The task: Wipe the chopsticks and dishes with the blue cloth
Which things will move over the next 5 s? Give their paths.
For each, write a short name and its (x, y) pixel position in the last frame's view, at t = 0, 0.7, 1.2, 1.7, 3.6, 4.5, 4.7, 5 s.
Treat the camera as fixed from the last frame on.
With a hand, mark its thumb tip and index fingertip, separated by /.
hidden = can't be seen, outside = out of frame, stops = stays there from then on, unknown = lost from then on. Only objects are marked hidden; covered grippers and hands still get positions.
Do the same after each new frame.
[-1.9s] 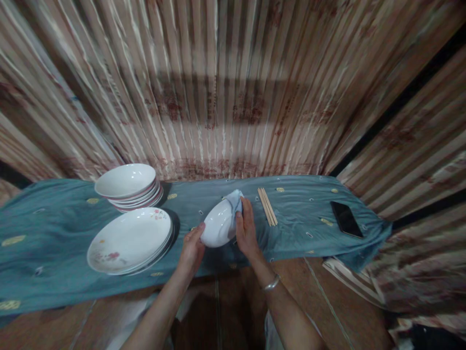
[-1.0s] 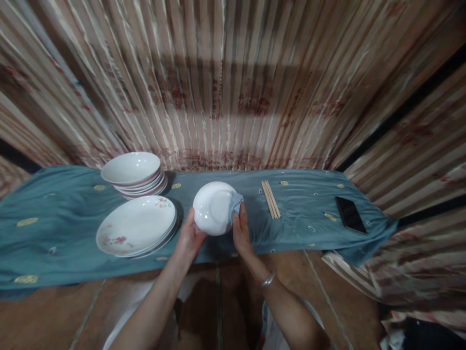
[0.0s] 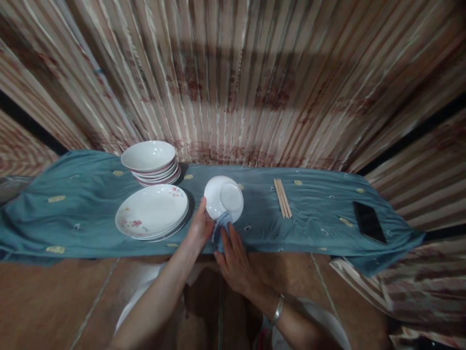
small plain white plate: (224, 200) (234, 201) (242, 201) hidden (230, 196) (232, 198) (234, 198) (236, 197)
light blue cloth: (221, 227) (222, 217) (229, 204) (231, 200) (225, 212) (238, 208) (227, 212) (228, 206)
left hand: (206, 195)/(217, 193) (217, 199)/(220, 207) (219, 201)/(222, 201) unknown
right hand: (217, 253)/(221, 229) (221, 240)/(216, 222) (228, 222)/(224, 203) (228, 219)/(226, 197) (221, 231)/(231, 209) (231, 225)/(240, 205) (223, 232)/(231, 210) (224, 226)/(232, 203)

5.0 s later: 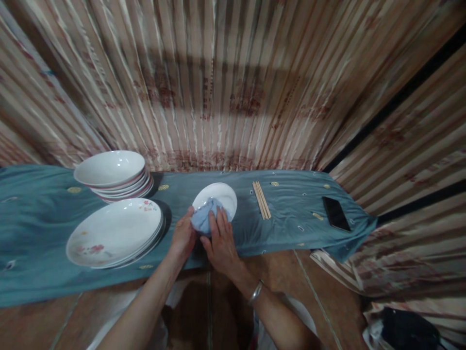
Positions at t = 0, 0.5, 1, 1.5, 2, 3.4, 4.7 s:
small plain white plate: (214, 206) (214, 209) (216, 201) (226, 209) (227, 216) (227, 221) (228, 220)
light blue cloth: (206, 216) (221, 209) (214, 219) (244, 222) (256, 206) (216, 204) (249, 227)
left hand: (195, 206)/(202, 209) (195, 205)/(204, 204) (212, 212)/(210, 209) (228, 223)/(230, 223) (228, 236)/(232, 237) (209, 232)/(207, 217) (212, 229)/(208, 217)
right hand: (204, 237)/(210, 213) (215, 227)/(224, 206) (215, 232)/(220, 212) (249, 209)/(243, 211) (253, 210)/(250, 212) (221, 207)/(214, 198) (258, 231)/(246, 229)

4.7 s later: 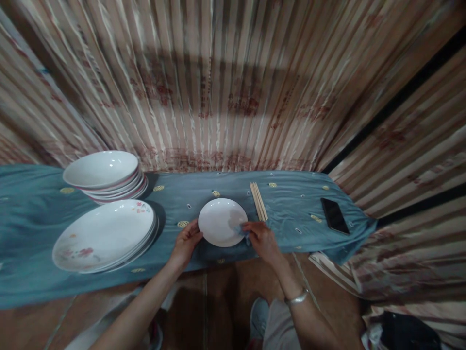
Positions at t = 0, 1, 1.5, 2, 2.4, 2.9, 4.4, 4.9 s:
small plain white plate: (223, 223) (227, 206) (231, 196) (236, 192) (238, 190) stops
light blue cloth: (244, 230) (248, 234) (241, 223) (236, 221) (240, 215) (240, 213) (150, 261) (141, 266)
left hand: (205, 233)/(203, 220) (213, 215)/(206, 204) (221, 208)/(218, 198) (227, 207)/(225, 194) (231, 208)/(228, 193) (233, 207)/(228, 193) (73, 241)/(53, 237) (82, 252)/(58, 237)
right hand: (253, 235)/(242, 232) (249, 216)/(245, 221) (245, 210)/(241, 212) (240, 210)/(233, 211) (244, 204)/(237, 205) (244, 203)/(240, 203) (145, 231)/(151, 217) (147, 233)/(151, 219)

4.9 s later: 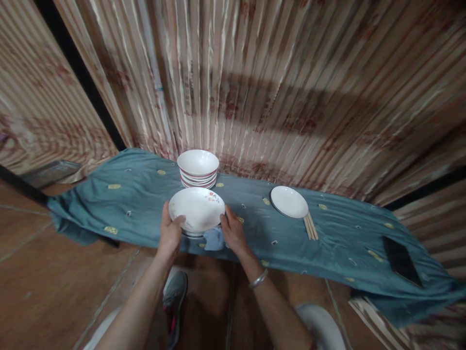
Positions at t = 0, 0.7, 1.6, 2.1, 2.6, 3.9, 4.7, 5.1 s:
light blue cloth: (213, 239) (210, 239) (280, 258) (286, 218) hidden (261, 208) (256, 242) (268, 235)
white plate with pink flowers: (197, 209) (193, 206) (258, 229) (258, 223) (258, 224) (265, 224) stops
left hand: (185, 214)/(168, 200) (180, 213)/(165, 191) (252, 238)/(238, 216) (249, 233)/(235, 212) (251, 232)/(237, 212) (259, 232)/(244, 211) stops
right hand: (221, 215)/(222, 205) (218, 217)/(225, 205) (280, 233)/(275, 230) (286, 210)/(280, 212) unknown

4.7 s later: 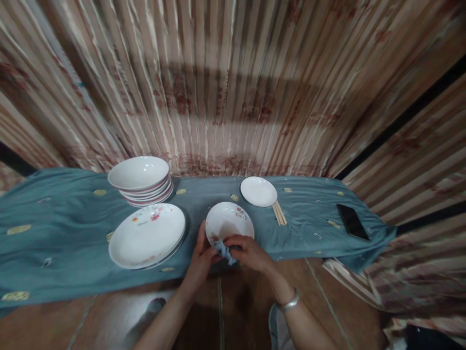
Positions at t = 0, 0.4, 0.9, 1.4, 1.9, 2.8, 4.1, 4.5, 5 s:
light blue cloth: (224, 252) (239, 238) (227, 221) (220, 240) (222, 225) (238, 235) (227, 227) (224, 235) (222, 220)
white plate with pink flowers: (229, 228) (232, 229) (234, 228) (233, 227) (239, 227) (239, 231) (239, 231) (239, 228) (244, 228)
left hand: (221, 245)/(205, 222) (222, 243)/(208, 220) (225, 243)/(210, 220) (222, 241)/(208, 220) (227, 241)/(215, 219) (228, 241)/(214, 218) (227, 242)/(215, 219) (228, 240)/(215, 218) (233, 245)/(230, 223)
right hand: (230, 253)/(220, 252) (247, 240)/(238, 237) (234, 232)/(226, 218) (226, 248)/(215, 246) (226, 232)/(220, 215) (243, 243)/(237, 232) (236, 234)/(227, 223) (234, 244)/(224, 233) (230, 227)/(222, 212)

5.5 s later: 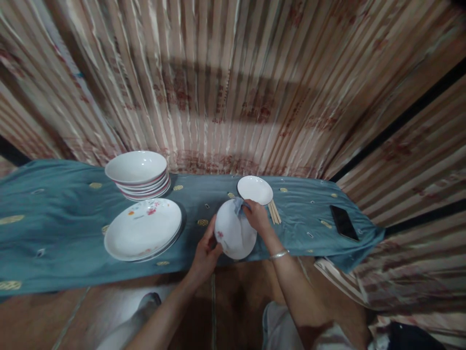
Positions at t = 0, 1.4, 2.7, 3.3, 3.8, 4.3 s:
light blue cloth: (240, 205) (242, 216) (216, 229) (229, 211) (237, 224) (229, 241)
white plate with pink flowers: (236, 228) (228, 229) (224, 217) (233, 226) stops
left hand: (226, 241)/(216, 216) (215, 236)/(217, 235) (217, 231)/(215, 221) (224, 237)/(214, 219) (222, 233)/(211, 218) (221, 231)/(212, 217)
right hand: (245, 207)/(242, 204) (247, 220)/(246, 217) (219, 238)/(214, 223) (231, 225)/(227, 205) (243, 232)/(235, 221) (236, 243)/(229, 243)

